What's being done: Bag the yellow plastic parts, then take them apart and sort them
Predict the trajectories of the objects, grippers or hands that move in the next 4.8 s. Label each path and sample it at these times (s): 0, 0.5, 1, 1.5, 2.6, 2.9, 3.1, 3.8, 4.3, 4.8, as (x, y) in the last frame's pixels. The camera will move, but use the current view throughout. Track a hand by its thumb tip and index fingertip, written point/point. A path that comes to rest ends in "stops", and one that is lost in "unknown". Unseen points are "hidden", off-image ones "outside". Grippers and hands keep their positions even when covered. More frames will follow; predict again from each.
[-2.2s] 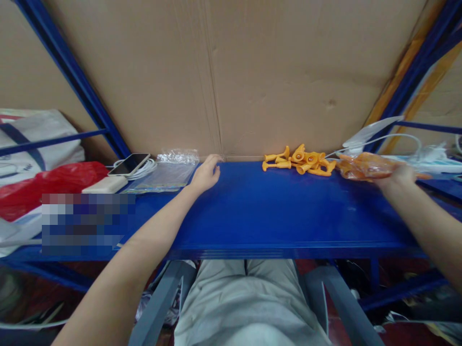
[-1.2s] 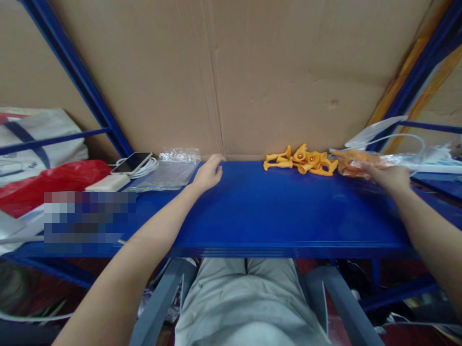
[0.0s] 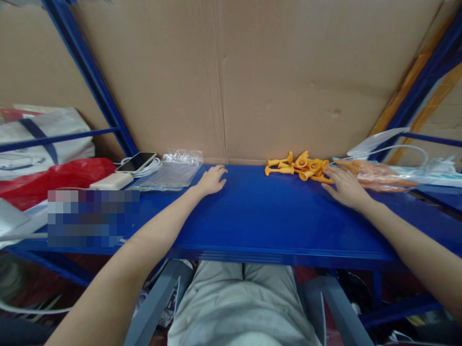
clear plastic bag with printed header: (174, 172) (174, 172) (174, 172) (173, 172) (179, 169) (182, 169) (199, 165) (208, 166) (226, 175) (229, 177)
yellow plastic leg-shaped part: (279, 170) (279, 170) (279, 170) (279, 170) (278, 169) (278, 170) (278, 171) (278, 172) (277, 163) (267, 175)
left hand: (224, 180)/(227, 174) (215, 176)/(207, 173) (206, 175)/(196, 173) (204, 174)/(195, 175) (189, 177)/(191, 171) (191, 172)/(193, 166) (209, 172)/(215, 170) (206, 179)/(220, 173) (229, 186)/(234, 182) (229, 181)/(230, 186)
right hand: (322, 183)/(319, 172) (302, 180)/(286, 175) unknown

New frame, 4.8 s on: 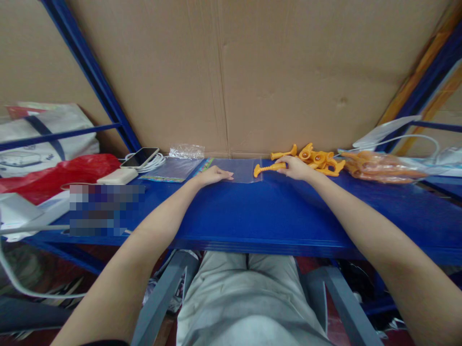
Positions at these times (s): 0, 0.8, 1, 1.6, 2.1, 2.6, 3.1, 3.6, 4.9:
clear plastic bag with printed header: (232, 170) (230, 170) (230, 169) (233, 168) (232, 170) (234, 171) (243, 171) (252, 173) (256, 176)
yellow plastic leg-shaped part: (270, 168) (262, 171) (261, 171) (259, 170) (247, 174) (247, 174) (249, 177) (246, 176) (237, 178)
left hand: (232, 175)/(233, 180) (238, 176)/(244, 169) (243, 178)/(254, 177) (241, 179)/(254, 170) (222, 165)/(228, 155) (209, 168)/(210, 163) (217, 171)/(222, 161) (226, 174)/(229, 165) (221, 170)/(230, 166)
right hand: (278, 170)/(272, 166) (269, 171)/(267, 165) (267, 173)/(265, 166) (261, 174)/(260, 166) (253, 178)/(254, 173) (255, 177)/(256, 173) (259, 183)/(257, 179) (255, 182)/(253, 179) (249, 182)/(248, 181)

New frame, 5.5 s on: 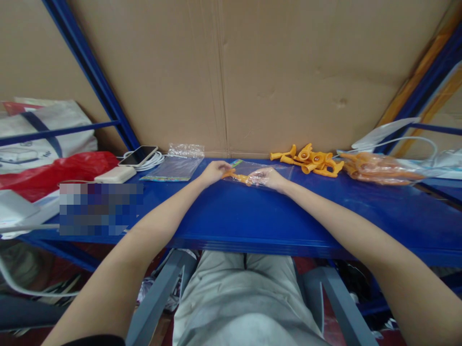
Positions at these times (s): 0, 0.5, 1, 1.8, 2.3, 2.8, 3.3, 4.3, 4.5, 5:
clear plastic bag with printed header: (255, 175) (248, 173) (232, 168) (232, 168) (232, 167) (233, 168) (236, 169) (251, 176) (257, 177) (255, 176)
yellow plastic leg-shaped part: (236, 177) (233, 176) (220, 172) (220, 171) (220, 171) (222, 173) (224, 174) (238, 178) stops
yellow plastic leg-shaped part: hidden hidden hidden (318, 147) (304, 140) (271, 160) (266, 171) (254, 172) (251, 173) (250, 170)
left hand: (225, 170)/(232, 170) (223, 172)/(231, 171) (210, 170)/(215, 166) (211, 170)/(217, 168) (211, 171)/(217, 169) (211, 171)/(218, 171) (213, 171)/(221, 171) (227, 175)/(235, 176) (229, 176)/(238, 174) (227, 172)/(237, 164)

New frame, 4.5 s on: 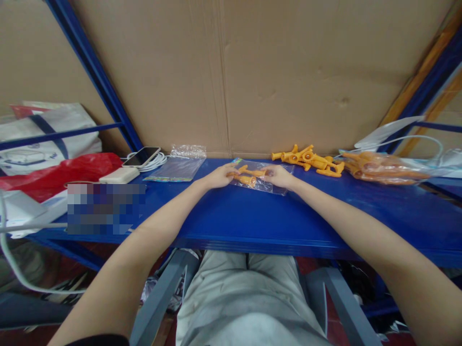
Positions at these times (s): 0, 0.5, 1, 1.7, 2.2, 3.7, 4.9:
clear plastic bag with printed header: (258, 177) (257, 176) (255, 175) (254, 175) (247, 172) (236, 171) (237, 171)
yellow plastic leg-shaped part: (243, 179) (243, 178) (243, 179) (241, 178) (239, 178) (225, 178) (225, 178)
yellow plastic leg-shaped part: (253, 173) (252, 170) (249, 168) (246, 169) (247, 168) (230, 167) (231, 167)
left hand: (231, 176)/(240, 174) (229, 172)/(239, 165) (234, 174)/(241, 172) (236, 171)/(239, 170) (233, 171)/(235, 173) (221, 171)/(225, 166) (220, 173)/(226, 168)
right hand: (258, 178)/(257, 174) (259, 176)/(261, 175) (260, 174)/(264, 170) (252, 182)/(249, 181) (258, 178)/(254, 174) (296, 155)/(291, 149) (274, 160)/(269, 155)

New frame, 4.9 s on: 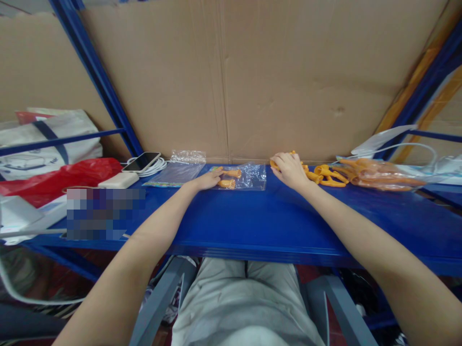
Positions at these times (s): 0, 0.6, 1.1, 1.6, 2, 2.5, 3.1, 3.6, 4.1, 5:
clear plastic bag with printed header: (237, 177) (235, 177) (236, 178) (237, 179) (237, 179) (239, 181) (240, 183) (245, 186) (245, 183) (248, 182)
yellow plastic leg-shaped part: (224, 184) (225, 184) (225, 185) (226, 186) (226, 186) (227, 186) (227, 189) (230, 191) (233, 191) (238, 191)
yellow plastic leg-shaped part: (230, 173) (230, 173) (232, 174) (232, 175) (232, 175) (232, 176) (232, 179) (237, 181) (239, 179) (243, 179)
yellow plastic leg-shaped part: (279, 167) (264, 177) (266, 178) (259, 183) (257, 182) (256, 172) (261, 170) (260, 170) (253, 173) (250, 172)
left hand: (219, 178)/(226, 173) (219, 178)/(224, 173) (219, 181)/(227, 176) (220, 181)/(229, 176) (220, 181)/(228, 175) (221, 179)/(228, 174) (227, 175)/(228, 178) (230, 173)/(232, 169) (227, 167)/(230, 162) (232, 169)/(233, 164)
right hand: (273, 166)/(268, 161) (274, 175)/(265, 168) (272, 179)/(268, 169) (267, 180)/(267, 173) (269, 181)/(262, 173) (268, 167)/(264, 166) (271, 167)/(270, 165) (271, 169)/(272, 166) (264, 174)/(261, 177) unknown

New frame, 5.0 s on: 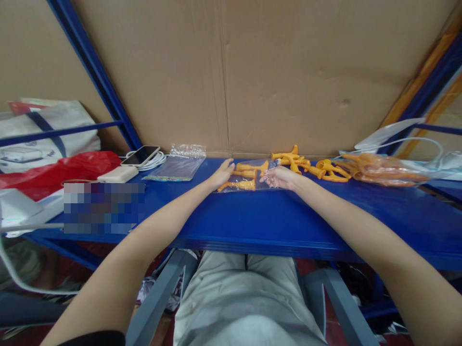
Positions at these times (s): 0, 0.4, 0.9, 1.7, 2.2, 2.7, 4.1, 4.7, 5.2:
clear plastic bag with printed header: (248, 177) (249, 175) (248, 177) (244, 177) (244, 176) (242, 174) (236, 171) stops
yellow plastic leg-shaped part: (238, 185) (240, 185) (240, 185) (240, 184) (240, 184) (236, 181) (229, 179) stops
yellow plastic leg-shaped part: (243, 174) (244, 173) (244, 173) (242, 174) (243, 173) (240, 171) (233, 170) stops
yellow plastic leg-shaped part: (251, 167) (250, 167) (248, 170) (245, 169) (247, 170) (244, 169) (238, 167) stops
yellow plastic leg-shaped part: (292, 163) (292, 163) (292, 163) (292, 163) (292, 163) hidden (273, 173) (278, 172) (264, 172)
left hand: (232, 163)/(234, 158) (234, 163)/(236, 159) (234, 169)/(236, 171) (238, 175)/(239, 176) (237, 174)/(239, 176) (232, 172)/(234, 173) (225, 171)/(230, 171) (223, 167)/(227, 162) (223, 166)/(224, 164)

